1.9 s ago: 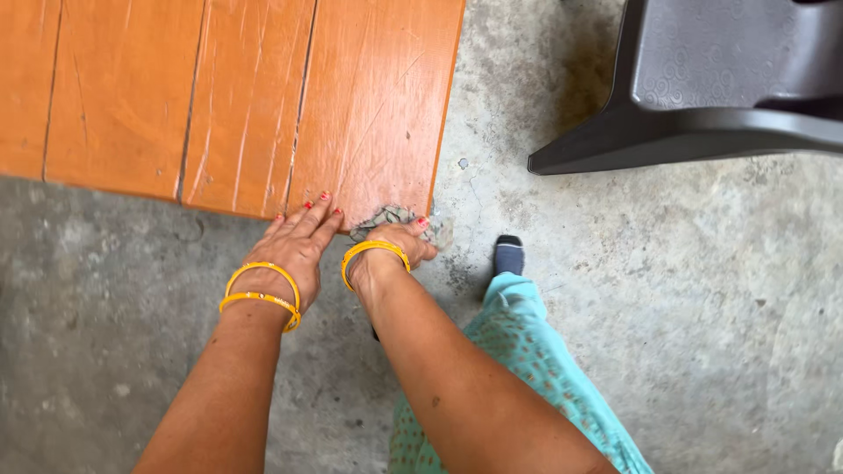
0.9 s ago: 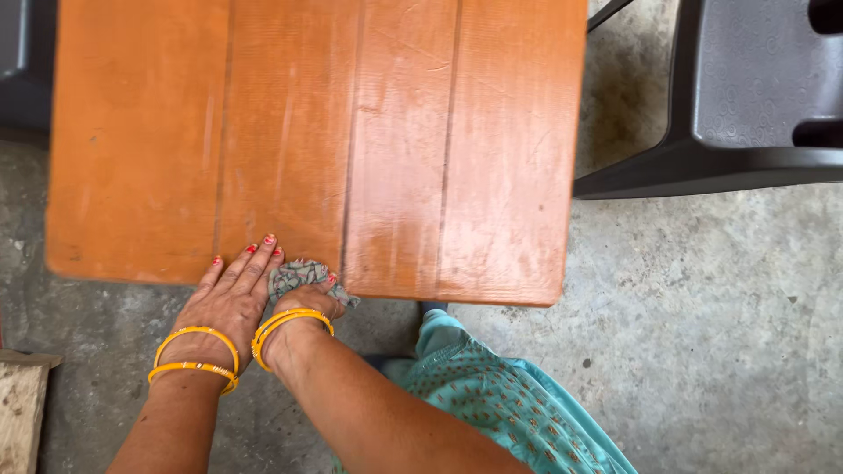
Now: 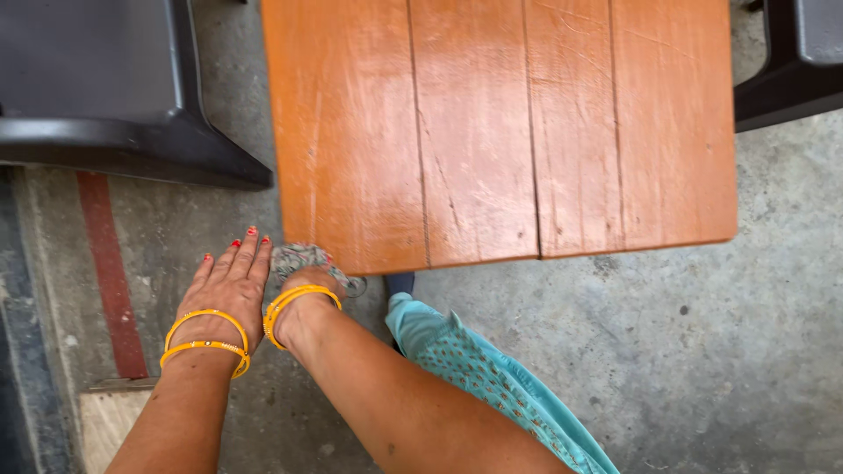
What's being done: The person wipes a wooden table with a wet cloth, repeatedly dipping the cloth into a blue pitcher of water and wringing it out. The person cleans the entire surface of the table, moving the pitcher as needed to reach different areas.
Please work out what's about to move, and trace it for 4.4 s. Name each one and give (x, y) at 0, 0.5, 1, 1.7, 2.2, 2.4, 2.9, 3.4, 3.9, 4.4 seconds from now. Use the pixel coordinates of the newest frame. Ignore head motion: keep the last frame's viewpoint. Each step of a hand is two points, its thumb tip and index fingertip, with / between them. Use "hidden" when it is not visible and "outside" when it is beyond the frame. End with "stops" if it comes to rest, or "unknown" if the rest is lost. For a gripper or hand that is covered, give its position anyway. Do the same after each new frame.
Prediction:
grey checked cloth: (308, 263) (285, 230) (245, 154) (266, 31) outside outside outside outside outside outside
left hand: (248, 302)/(264, 241) (189, 257)/(220, 202) (85, 167)/(139, 126) outside outside outside outside outside outside outside
right hand: (319, 273)/(300, 281) (291, 235)/(291, 220) (250, 161)/(255, 149) (255, 41)/(263, 34) outside outside outside outside outside outside

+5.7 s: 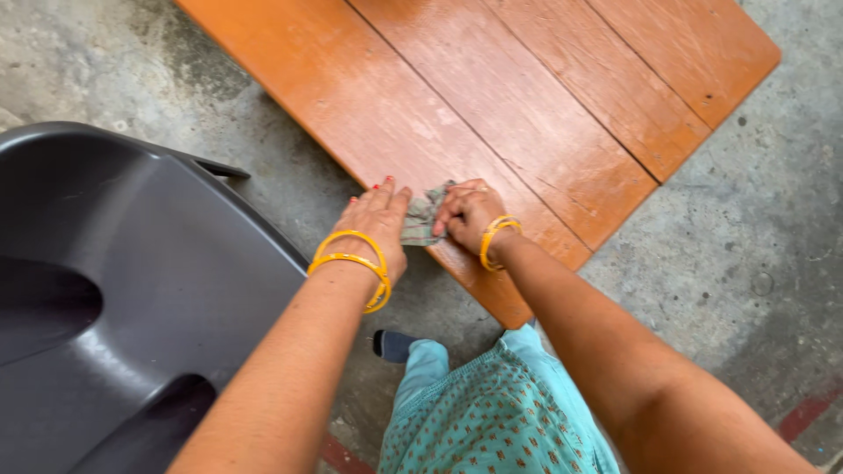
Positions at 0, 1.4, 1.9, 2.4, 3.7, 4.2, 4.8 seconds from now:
grey checked cloth: (427, 215) outside outside outside (486, 74) (471, 66) outside
left hand: (386, 244)/(402, 185) outside outside outside (522, 102)/(511, 104) (490, 92)/(485, 91) outside
right hand: (455, 221)/(441, 229) outside outside outside (493, 57)/(470, 63) (501, 24)/(476, 29) (508, 39)/(483, 26)

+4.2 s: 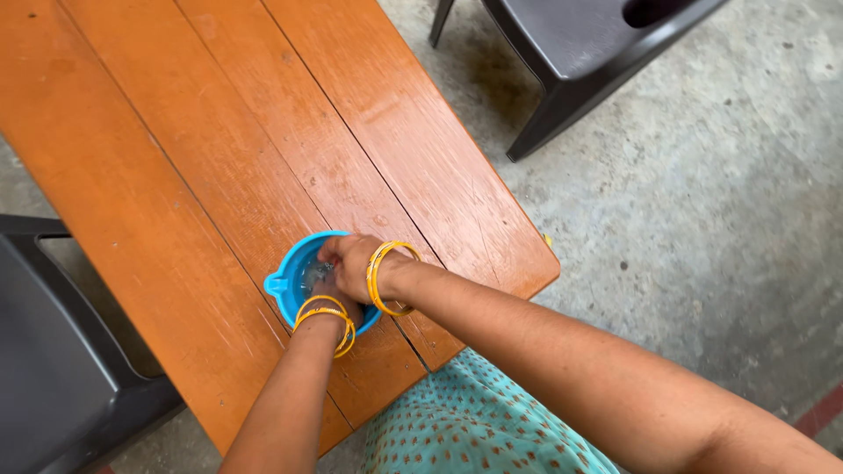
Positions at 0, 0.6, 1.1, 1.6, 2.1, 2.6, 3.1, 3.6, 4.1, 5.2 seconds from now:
grey checked cloth: (325, 275) (312, 284) (323, 272) (342, 288) (272, 303) (305, 300) (292, 279) (294, 336) (283, 345) (276, 325)
left hand: (354, 292)/(355, 282) (291, 305)/(291, 288) (327, 304)/(337, 285) (330, 296)/(331, 289) (183, 346)/(198, 335) (325, 330)/(281, 272) (333, 331)/(333, 299) (277, 288)/(312, 294) (318, 336)/(311, 337) (300, 334)/(291, 331)
right hand: (345, 264)/(326, 254) (336, 296)/(319, 268) (350, 265)/(325, 241) (354, 304)/(326, 261) (320, 317)/(315, 281) (307, 323)/(289, 285) (278, 272)/(274, 242) (314, 355)/(288, 316) (315, 342)/(240, 317) (291, 334)/(253, 301)

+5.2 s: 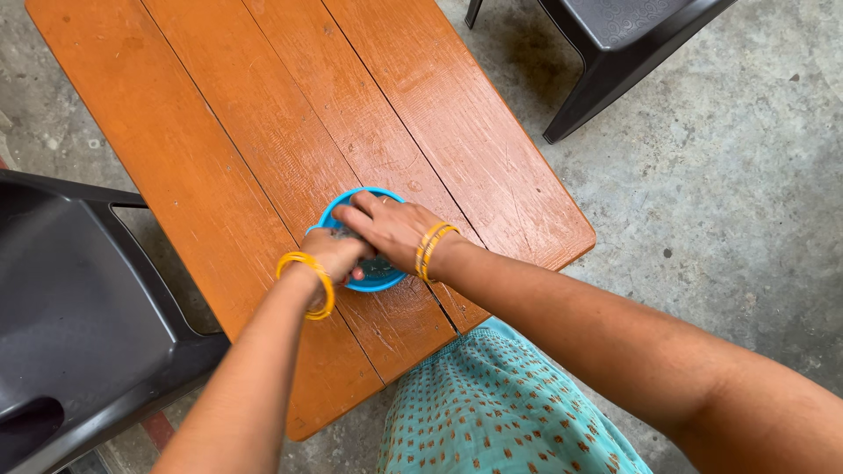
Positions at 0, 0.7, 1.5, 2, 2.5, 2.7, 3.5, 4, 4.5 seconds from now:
grey checked cloth: (353, 242) (355, 234) (362, 227) (353, 222) (351, 222) (353, 223) (344, 201) (347, 195) (329, 161)
left hand: (372, 252)/(363, 252) (374, 262)/(358, 248) (355, 242)/(340, 205) (382, 240)/(369, 241) (349, 237)/(336, 218) (339, 223)/(334, 214) (339, 216)/(330, 191) (301, 152)/(331, 175) (282, 195)/(271, 194)
right hand: (367, 248)/(337, 216) (365, 236)/(356, 222) (377, 240)/(354, 201) (366, 225)/(346, 203) (370, 238)/(365, 214) (368, 239)/(367, 216) (367, 213)/(354, 179) (381, 206)/(374, 174) (364, 104)/(356, 91)

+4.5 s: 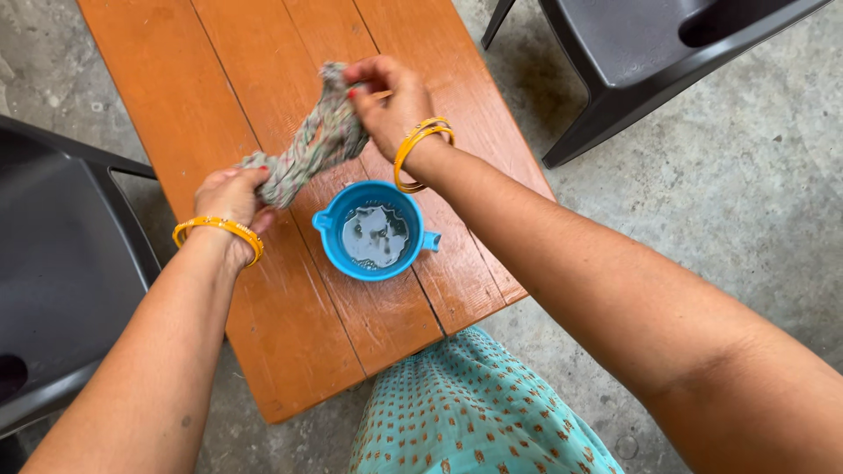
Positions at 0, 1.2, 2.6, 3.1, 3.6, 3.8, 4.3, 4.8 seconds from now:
grey checked cloth: (314, 142) (363, 54) (393, 132) (357, 284) (495, 134) (438, 259) (488, 142) (382, 370)
blue plastic pitcher: (373, 230) (373, 230) (257, 170) (293, 151) stops
left hand: (262, 168)/(251, 165) (357, 90)/(350, 82) (238, 237)/(241, 240) (261, 248)/(264, 248) (378, 287)/(348, 257) (364, 285)/(340, 251) (361, 280)/(340, 251) (315, 322)/(294, 311)
right hand: (356, 93)/(349, 78) (398, 58)/(389, 53) (363, 155)/(370, 121) (369, 317)/(337, 295) (480, 166)/(478, 132) (443, 298)/(426, 264) (483, 164)/(474, 130) (401, 391)/(368, 390)

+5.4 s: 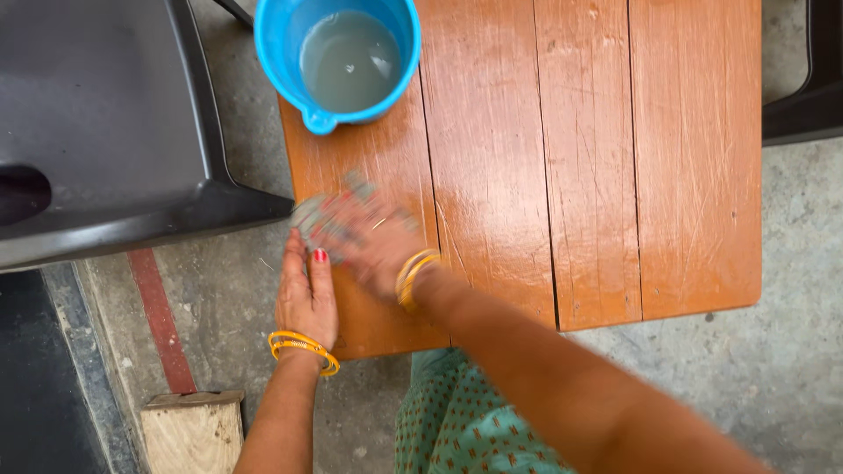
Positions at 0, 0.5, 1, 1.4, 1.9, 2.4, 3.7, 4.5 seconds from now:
grey checked cloth: (345, 221) (525, 232) (485, 117) (694, 164) (621, 72) (654, 196) outside outside
left hand: (318, 258)/(291, 236) (403, 281)/(390, 235) (444, 202)/(434, 141) (490, 170)/(480, 118) (522, 142)/(481, 102) (613, 188)/(616, 133) (538, 34)/outside outside
right hand: (361, 265)/(331, 228) (542, 267)/(516, 232) (486, 157)/(476, 109) (647, 175)/(686, 138) (590, 109)/(601, 59) (634, 253)/(627, 202) (592, 19)/outside outside

